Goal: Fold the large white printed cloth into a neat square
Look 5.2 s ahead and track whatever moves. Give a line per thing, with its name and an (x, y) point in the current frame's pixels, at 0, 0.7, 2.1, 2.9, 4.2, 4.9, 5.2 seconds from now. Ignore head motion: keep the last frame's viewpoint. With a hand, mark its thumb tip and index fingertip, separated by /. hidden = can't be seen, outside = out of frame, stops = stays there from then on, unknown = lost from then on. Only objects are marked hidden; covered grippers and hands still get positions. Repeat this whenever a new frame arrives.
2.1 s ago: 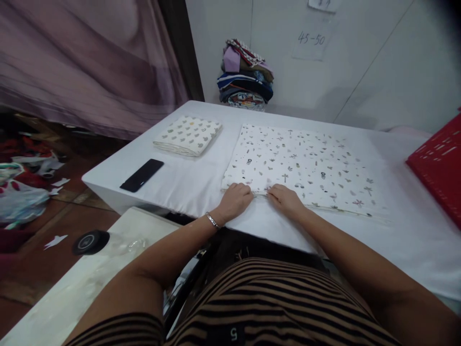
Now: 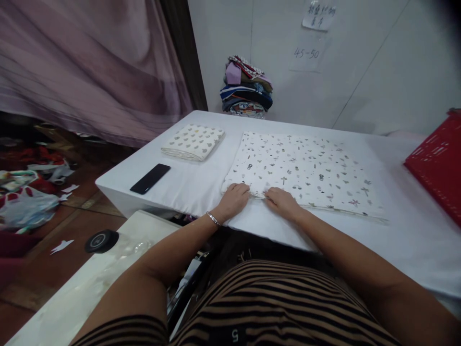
large white printed cloth: (300, 169) (301, 171) (289, 166) stops
right hand: (266, 199)/(265, 200) (257, 200)/(256, 199) (331, 206)/(325, 203) (331, 202)/(325, 203) (333, 203)/(331, 207) (333, 203)/(329, 204) (332, 204)/(327, 205)

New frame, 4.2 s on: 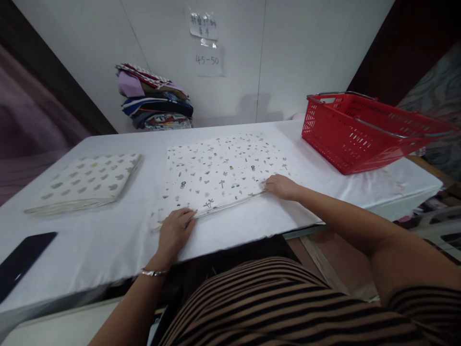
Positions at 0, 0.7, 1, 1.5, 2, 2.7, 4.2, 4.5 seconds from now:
left hand: (194, 218)/(196, 215) (194, 218)/(196, 214) (195, 218)/(196, 214) (194, 219)/(196, 214) (194, 216)/(196, 214) (202, 215)/(212, 203) (258, 196)/(260, 198) (258, 198)/(260, 199)
right hand: (267, 190)/(268, 193) (267, 189)/(266, 190) (267, 190)/(265, 192) (268, 192)/(266, 193) (267, 191)/(267, 193) (276, 194)/(273, 197) (277, 193)/(271, 193) (297, 186)/(291, 184)

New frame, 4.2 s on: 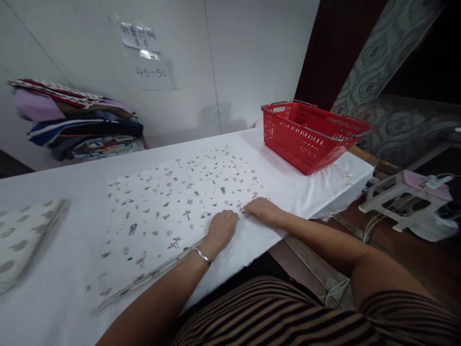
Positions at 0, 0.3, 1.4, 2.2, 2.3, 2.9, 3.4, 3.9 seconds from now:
large white printed cloth: (184, 207) (182, 205) (202, 199) (191, 202) stops
left hand: (232, 220)/(234, 220) (232, 222)/(235, 221) (239, 230)/(239, 229) (235, 230)/(238, 228) (234, 231)/(238, 229) (234, 232)/(240, 225) (197, 257)/(201, 248) (99, 281)/(91, 278)
right hand: (251, 212)/(245, 212) (269, 199)/(262, 197) (276, 196)/(273, 192) (243, 212)/(236, 202) (246, 204)/(240, 194) (243, 215)/(236, 205) (235, 231)/(226, 218) unknown

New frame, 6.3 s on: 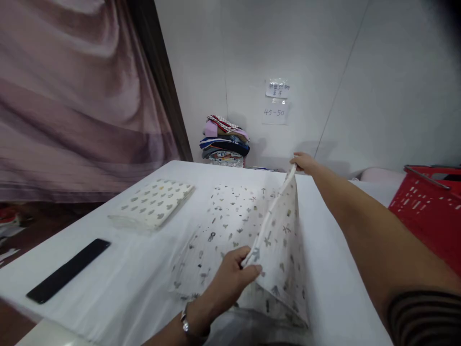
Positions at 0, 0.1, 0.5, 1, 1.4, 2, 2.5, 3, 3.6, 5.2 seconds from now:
large white printed cloth: (259, 245) (247, 245) (235, 247) (228, 244) (226, 242) (227, 246) (227, 247) (229, 246) (232, 240) (239, 242)
right hand: (289, 162)/(292, 154) (269, 157)/(272, 150) (231, 174)/(232, 169) (219, 183)/(217, 181) (213, 185)/(218, 180) (213, 207)/(206, 204) (213, 207)/(209, 208) (215, 206)/(208, 202) (253, 191)/(261, 188) (220, 184)/(221, 184)

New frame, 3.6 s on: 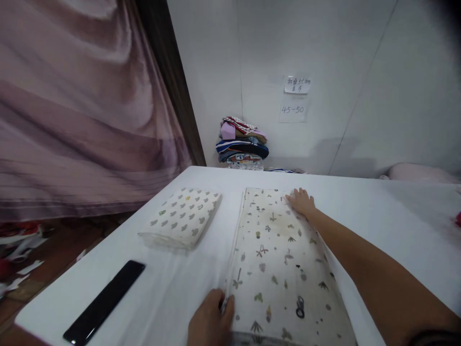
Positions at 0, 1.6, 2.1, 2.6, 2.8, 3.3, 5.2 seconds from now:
large white printed cloth: (277, 255) (279, 255) (279, 258) (273, 255) (277, 256) (283, 254) (340, 276)
right hand: (287, 196)/(293, 191) (248, 189)/(248, 189) (245, 192)/(245, 190) (246, 192)/(247, 184) (261, 208)/(260, 200) (338, 296)/(337, 268) (447, 286)/(448, 271)

